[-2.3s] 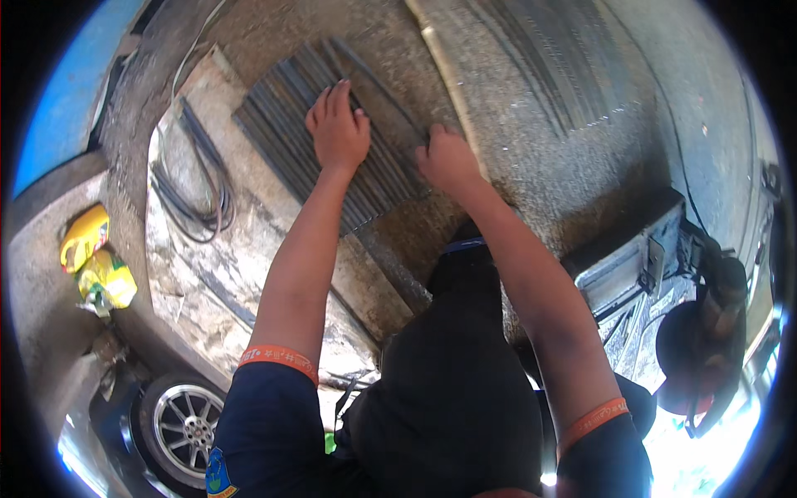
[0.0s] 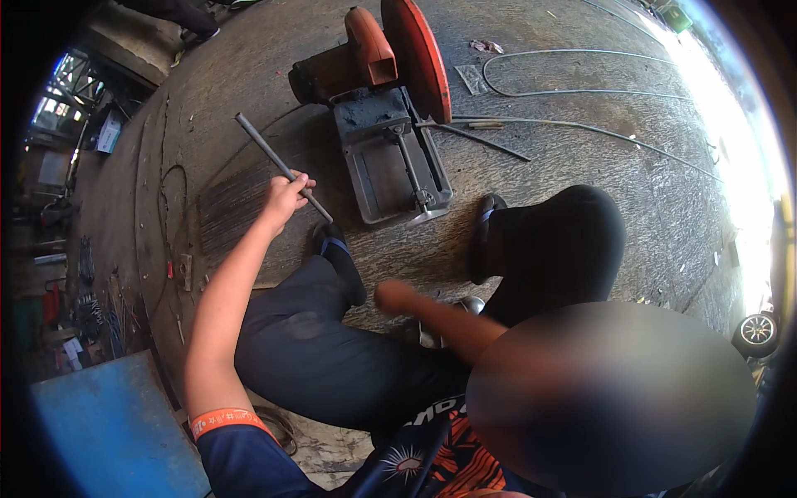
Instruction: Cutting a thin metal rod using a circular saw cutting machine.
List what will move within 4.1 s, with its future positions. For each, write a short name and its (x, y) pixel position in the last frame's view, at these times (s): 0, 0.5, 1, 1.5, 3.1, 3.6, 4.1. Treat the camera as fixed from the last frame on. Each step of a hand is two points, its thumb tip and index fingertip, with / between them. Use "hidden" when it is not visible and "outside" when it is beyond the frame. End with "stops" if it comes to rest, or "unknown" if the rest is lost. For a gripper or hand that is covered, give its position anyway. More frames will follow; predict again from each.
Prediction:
short straight metal rod: (284, 168) (290, 172) (294, 180) (289, 178) (296, 178) stops
left hand: (306, 175)/(310, 182) (308, 181)/(311, 186) (311, 190)/(314, 195) (306, 188)/(310, 192) (311, 193)/(313, 200) (313, 197)/(313, 201) (307, 195)/(305, 199)
right hand: (385, 302)/(386, 301) (439, 208)/(439, 212) (414, 224)/(430, 220) (375, 296)/(381, 294) (419, 216)/(439, 213) (383, 257)/(406, 246) (367, 312)/(370, 300)

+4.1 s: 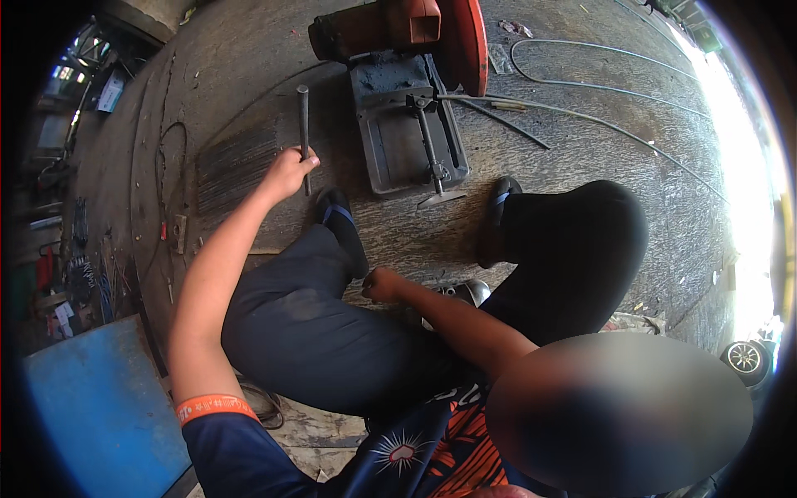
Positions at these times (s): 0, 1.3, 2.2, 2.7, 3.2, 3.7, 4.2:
short straight metal rod: (305, 141) (302, 140) (323, 136) (339, 127) (317, 132) (307, 147) (314, 141)
red circular chop saw: (415, 31) (415, 31) (411, 18) outside (417, 4) stops
left hand: (316, 158)/(314, 162) (316, 157)/(315, 162) (334, 154)/(332, 157) (351, 145)/(351, 150) (335, 135)/(339, 140) (322, 148)/(326, 154) (332, 144)/(335, 150)
right hand: (368, 286)/(371, 273) (381, 270)/(385, 266) (464, 17)/(470, 5) outside (521, 100)/(526, 98) (520, 113)/(523, 111) (497, 111)/(503, 112)

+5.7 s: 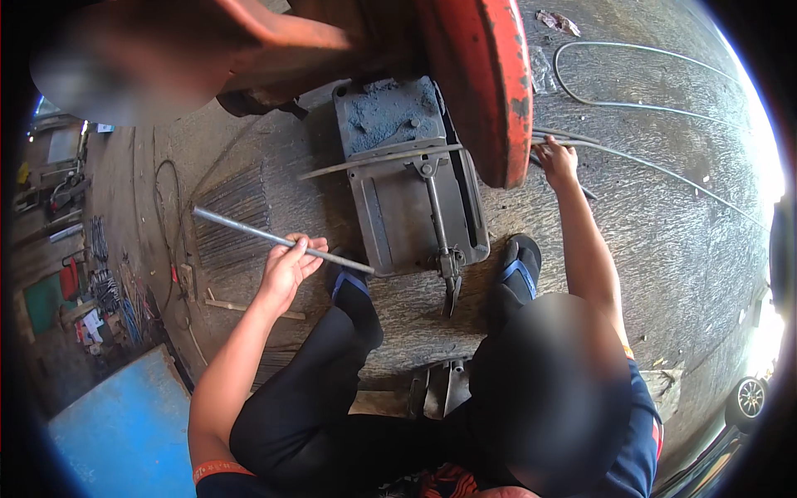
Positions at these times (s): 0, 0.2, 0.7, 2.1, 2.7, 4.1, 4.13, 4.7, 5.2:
short straight metal rod: (284, 242) (290, 233) (324, 187) (389, 163) (373, 164) stops
left hand: (302, 238)/(309, 242) (297, 223)/(305, 228) (316, 177)/(325, 176) (330, 174)/(334, 167) stops
right hand: (549, 137)/(554, 136) (540, 137)/(546, 135) (519, 160)/(516, 152) (534, 141)/(530, 136) (530, 155)/(525, 148) (535, 134)/(540, 136) stops

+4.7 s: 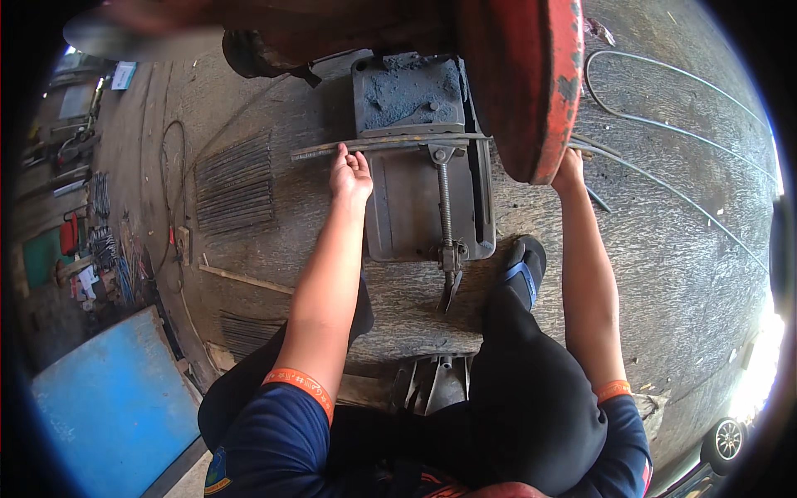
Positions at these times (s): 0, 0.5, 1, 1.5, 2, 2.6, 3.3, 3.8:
red circular chop saw: (442, 31) (442, 31) (442, 31) (442, 31) outside (447, 125) (443, 138) (426, 145)
left hand: (338, 144)/(341, 150) (342, 143)/(344, 147) (340, 145)/(341, 145) (350, 142)/(350, 140) (361, 136)/(359, 136) (357, 140)/(356, 137) (376, 148)/(369, 146) (369, 141)/(362, 139)

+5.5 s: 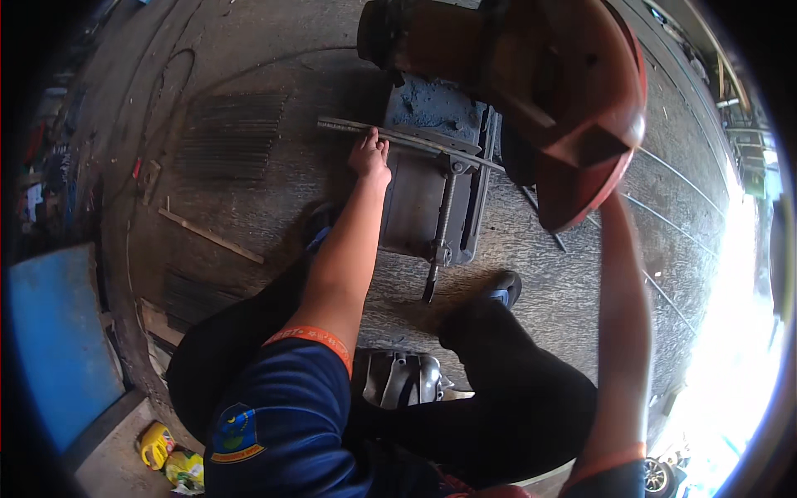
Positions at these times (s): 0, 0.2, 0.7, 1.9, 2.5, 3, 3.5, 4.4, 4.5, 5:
red circular chop saw: (542, 81) (542, 81) (542, 81) (542, 81) (542, 81) (547, 112) (493, 173) (481, 238) (481, 235) (467, 181)
yellowish thin metal rod: (448, 149) (454, 151) (456, 152) (451, 151) (449, 153) (548, 206) stops
left hand: (374, 128)/(371, 131) (376, 131)/(371, 132) (379, 130)/(374, 131) (375, 130)/(367, 131) (375, 129)/(370, 132) (371, 130)/(363, 130) (382, 151)/(378, 141) (380, 145)/(361, 123) stops
right hand: (615, 105)/(610, 89) (532, 158)/(535, 146) (509, 170)/(516, 155) (517, 170)/(523, 148) (522, 173)/(530, 146) (613, 100)/(640, 54) (525, 232)/(585, 188) (511, 236)/(568, 197) (511, 236)/(562, 198) (486, 250)/(539, 199)

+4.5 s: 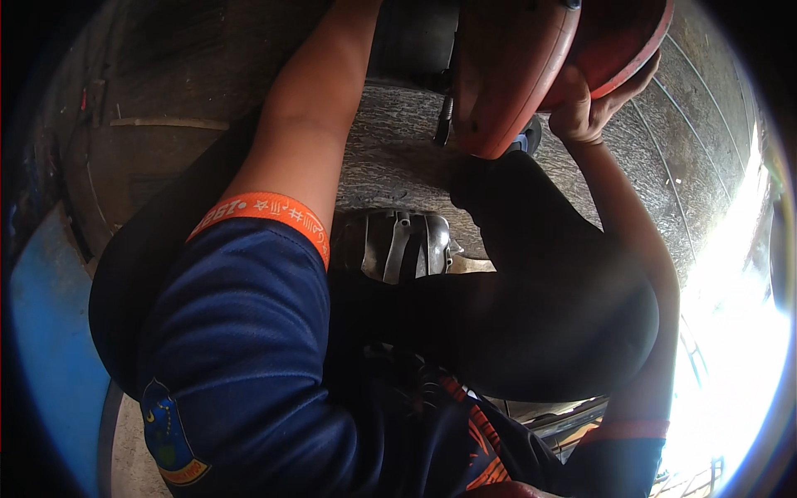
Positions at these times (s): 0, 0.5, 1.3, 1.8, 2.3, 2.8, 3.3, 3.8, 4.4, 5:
short straight metal rod: hidden hidden hidden (279, 14) (267, 69) stops
red circular chop saw: (529, 56) outside outside outside outside outside outside stops
left hand: outside outside outside (219, 33)/(230, 28) (573, 80)/(590, 42) (579, 93)/(569, 83) (581, 97)/(579, 82) (574, 94)/(576, 72) (573, 95)/(575, 73) (577, 97)/(575, 80)
right hand: (570, 66)/(637, 42) (537, 77)/(606, 35) (526, 69)/(587, 24) (528, 79)/(596, 29) (536, 113)/(570, 71) (433, 122)/(445, 114) (430, 120)/(441, 115) (426, 113)/(435, 108) (420, 113)/(429, 110) (438, 106)/(447, 106)

